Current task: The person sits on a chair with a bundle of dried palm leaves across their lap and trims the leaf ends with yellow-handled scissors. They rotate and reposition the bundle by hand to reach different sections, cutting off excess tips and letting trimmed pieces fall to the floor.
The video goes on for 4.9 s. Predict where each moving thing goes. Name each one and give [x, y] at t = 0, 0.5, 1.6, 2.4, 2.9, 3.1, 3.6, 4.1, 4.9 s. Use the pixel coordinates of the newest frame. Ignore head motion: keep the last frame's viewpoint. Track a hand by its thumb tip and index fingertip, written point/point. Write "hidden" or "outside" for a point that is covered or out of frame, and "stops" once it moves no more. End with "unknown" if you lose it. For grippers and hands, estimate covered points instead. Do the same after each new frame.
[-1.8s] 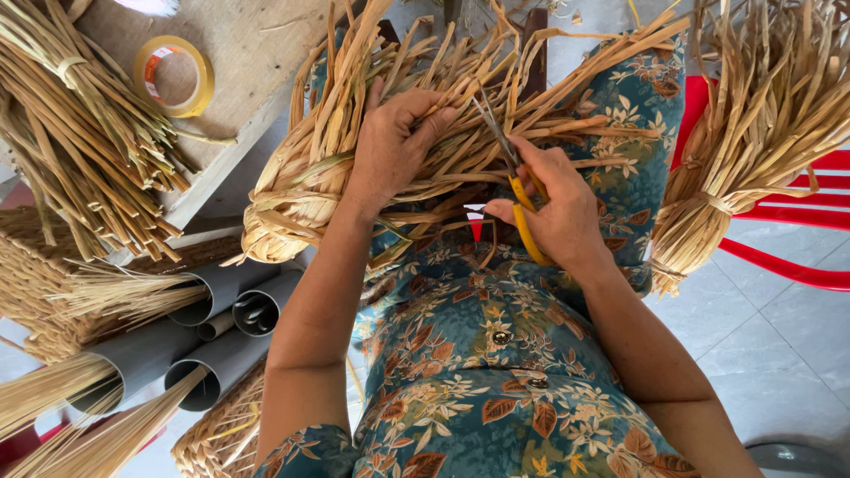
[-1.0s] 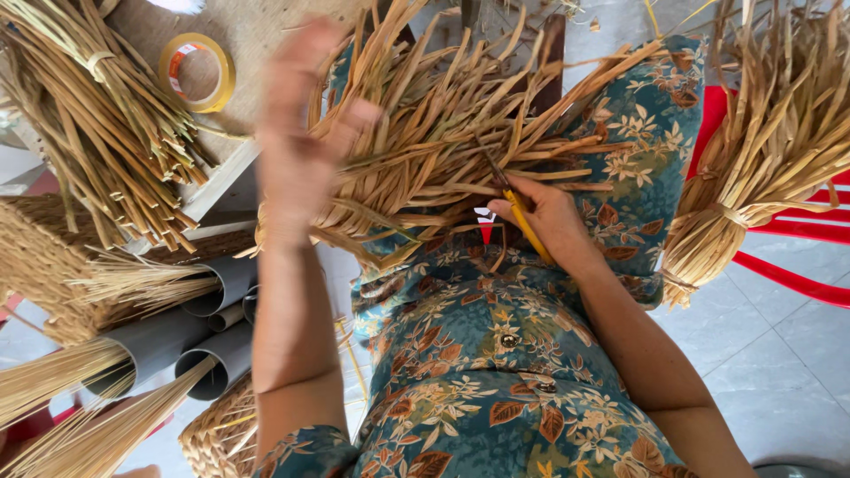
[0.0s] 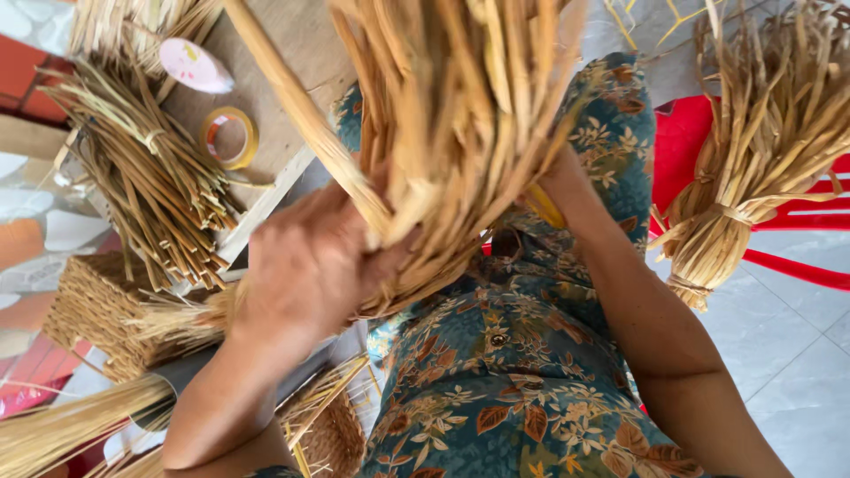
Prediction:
yellow-handled scissors: [542, 202] [743, 161] outside [807, 195] [591, 206] [633, 200] [637, 284] [609, 213] [663, 193]
tied bundle of dried palm leaves: [432, 166] [484, 214] [449, 116] [494, 193] [497, 196] [490, 196] [495, 197] [500, 204] [503, 201]
left hand: [403, 243]/[382, 180] [471, 290]/[486, 208] [456, 194]/[473, 51] [544, 150]/[529, 130] [495, 171]/[482, 116] [475, 169]/[466, 120] [484, 181]/[472, 133] [501, 203]/[495, 155] [509, 199]/[506, 156]
right hand: [498, 154]/[499, 149] [735, 157]/[714, 150] outside [785, 222]/[759, 183] [568, 221]/[567, 184] [614, 214]/[617, 177] [595, 304]/[614, 230] [579, 233]/[581, 190] [624, 210]/[637, 176]

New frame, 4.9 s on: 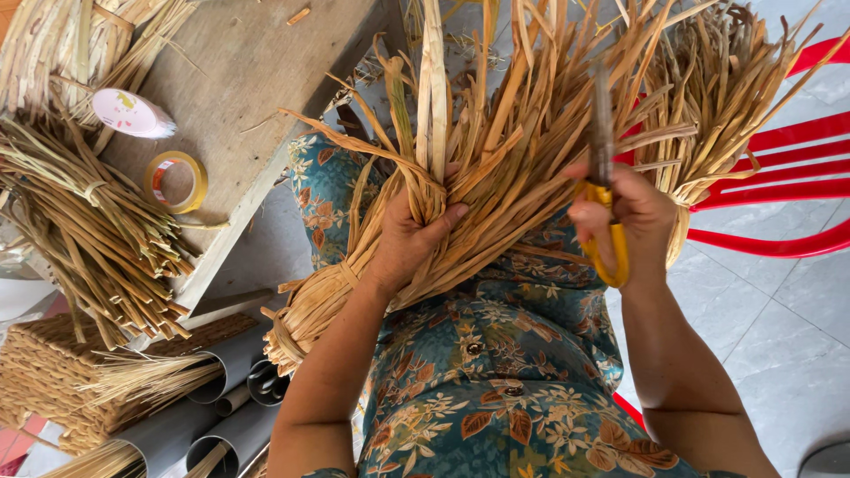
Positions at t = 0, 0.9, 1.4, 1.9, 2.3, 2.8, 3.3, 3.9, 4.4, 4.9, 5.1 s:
yellow-handled scissors: [600, 189] [611, 169] [579, 184] [588, 181] [591, 178] [591, 223] [565, 210] [567, 203] [632, 182] [606, 139] [612, 149]
tied bundle of dried palm leaves: [458, 212] [464, 213] [456, 210] [457, 213] [456, 216] [456, 217] [452, 215] [455, 214] [459, 211] [462, 200] [463, 194]
left hand: [463, 211]/[455, 170] [458, 210]/[452, 174] [443, 201]/[438, 170] [445, 210]/[430, 168] [447, 212]/[432, 163] [447, 207]/[425, 159] [442, 201]/[429, 168] [455, 212]/[445, 175] [471, 212]/[467, 177] [475, 208]/[465, 196] [470, 196]/[463, 172]
right hand: [569, 208]/[575, 175] [568, 201]/[592, 143] [544, 212]/[568, 149] [559, 209]/[559, 161] [561, 199]/[564, 162] [562, 248]/[561, 202] [538, 242]/[547, 202] [538, 222]/[542, 192] [591, 201]/[603, 157] [576, 162]/[577, 135] [583, 169]/[587, 158]

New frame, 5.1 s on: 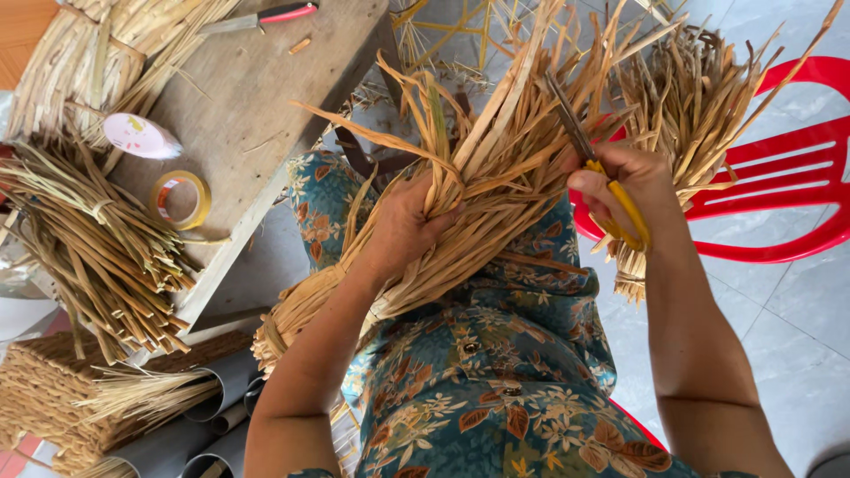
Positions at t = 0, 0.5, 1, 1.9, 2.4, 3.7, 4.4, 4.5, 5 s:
yellow-handled scissors: [594, 162] [597, 174] [722, 155] [557, 171] [579, 169] [616, 187] [581, 194] [572, 202] [558, 182]
tied bundle of dried palm leaves: [454, 206] [455, 211] [456, 210] [463, 222] [459, 222] [457, 209] [432, 211] stops
left hand: [461, 208]/[454, 186] [456, 221]/[463, 179] [483, 216]/[468, 154] [501, 171]/[495, 132] [480, 174]/[484, 122] [433, 150]/[438, 116] [405, 159]/[405, 110] [413, 162]/[414, 115] [427, 166]/[427, 128]
right hand: [567, 181]/[571, 171] [577, 184]/[575, 187] [717, 177]/[687, 163] [522, 217]/[554, 149] [539, 198]/[563, 160] [583, 204]/[591, 177] [549, 232]/[577, 164] [538, 244]/[566, 171] [544, 208]/[553, 159]

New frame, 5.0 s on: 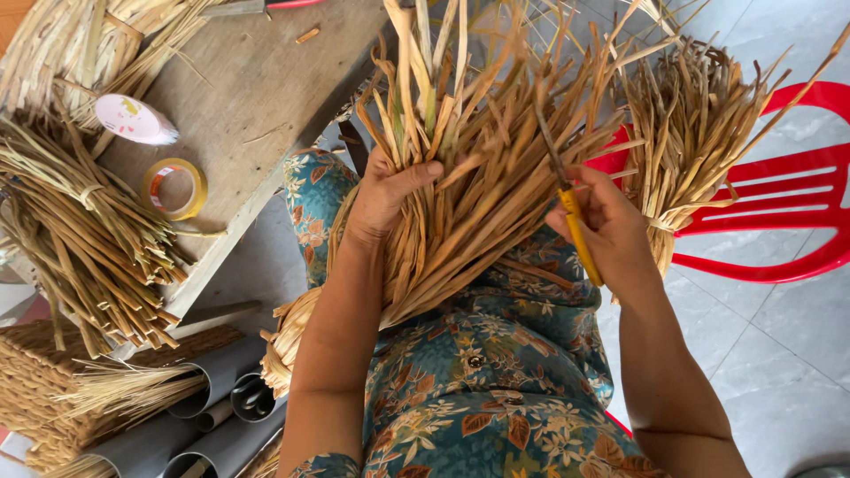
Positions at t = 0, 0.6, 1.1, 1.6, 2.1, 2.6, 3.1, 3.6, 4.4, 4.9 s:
yellow-handled scissors: [567, 193] [561, 195] [580, 184] [547, 216] [547, 215] [541, 215] [539, 214] [567, 215] [532, 225] [534, 223]
left hand: [438, 169]/[439, 130] [454, 175]/[446, 131] [457, 179]/[450, 135] [459, 173]/[444, 124] [466, 175]/[450, 123] [461, 176]/[444, 129] [461, 171]/[449, 133] [458, 178]/[443, 123] [448, 161]/[451, 139] [463, 177]/[452, 136]
right hand: [552, 218]/[563, 169] [538, 231]/[560, 162] [557, 211]/[569, 156] [522, 253]/[542, 187] [519, 249]/[542, 181] [519, 248]/[540, 185] [517, 245]/[538, 184] [543, 249]/[546, 194] [508, 252]/[512, 207] [508, 249]/[517, 207]

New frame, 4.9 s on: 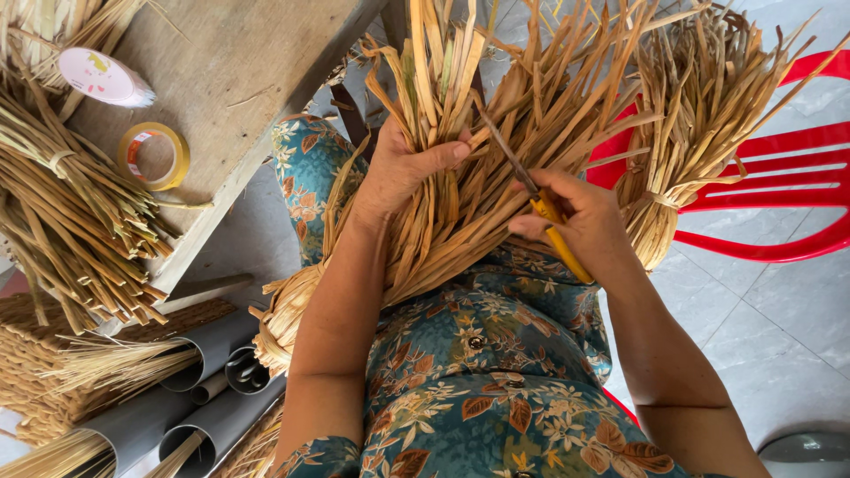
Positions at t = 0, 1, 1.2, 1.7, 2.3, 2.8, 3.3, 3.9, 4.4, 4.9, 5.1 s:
yellow-handled scissors: [539, 198] [530, 201] [543, 198] [550, 191] [543, 191] [547, 193] [577, 180] [549, 195] [572, 180] [583, 199] [583, 207]
left hand: [467, 148]/[455, 102] [466, 147]/[457, 109] [464, 149]/[450, 100] [434, 140]/[447, 104] [459, 146]/[459, 107] [465, 147]/[453, 106] [452, 132]/[448, 105] [470, 140]/[460, 109] [477, 147]/[463, 106] [487, 158]/[481, 83] [489, 163]/[493, 86]
right hand: [512, 225]/[521, 181] [499, 234]/[522, 185] [512, 215]/[523, 184] [523, 206]/[536, 173] [511, 213]/[530, 172] [522, 216]/[524, 184] [541, 204]/[553, 160] [517, 224]/[541, 173] [537, 194]/[549, 167] [542, 218]/[562, 170] [540, 231]/[563, 174]

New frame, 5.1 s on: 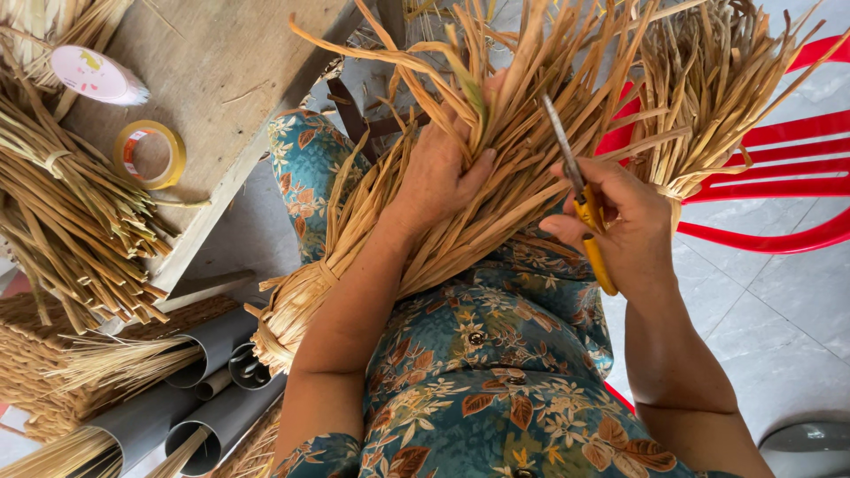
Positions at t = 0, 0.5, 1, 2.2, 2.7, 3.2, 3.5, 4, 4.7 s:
yellow-handled scissors: [583, 200] [568, 184] [567, 178] [598, 267] [603, 205] [596, 216] [601, 213] [608, 155] [625, 174]
tied bundle of dried palm leaves: [449, 206] [451, 205] [453, 205] [437, 193] [454, 217] [460, 212] stops
left hand: [487, 157]/[490, 77] [491, 153]/[510, 102] [484, 164]/[507, 127] [535, 221]/[570, 190] [474, 164]/[486, 141] [509, 153]/[502, 124] [496, 132]/[499, 109] [496, 121]/[493, 91] [459, 103]/[452, 70]
right hand: [540, 226]/[563, 167] [529, 214]/[562, 149] [530, 209]/[563, 153] [543, 272]/[577, 196] [575, 221]/[599, 196] [570, 230]/[593, 203] [576, 234]/[598, 197] [576, 191]/[613, 132] [592, 199]/[598, 155]

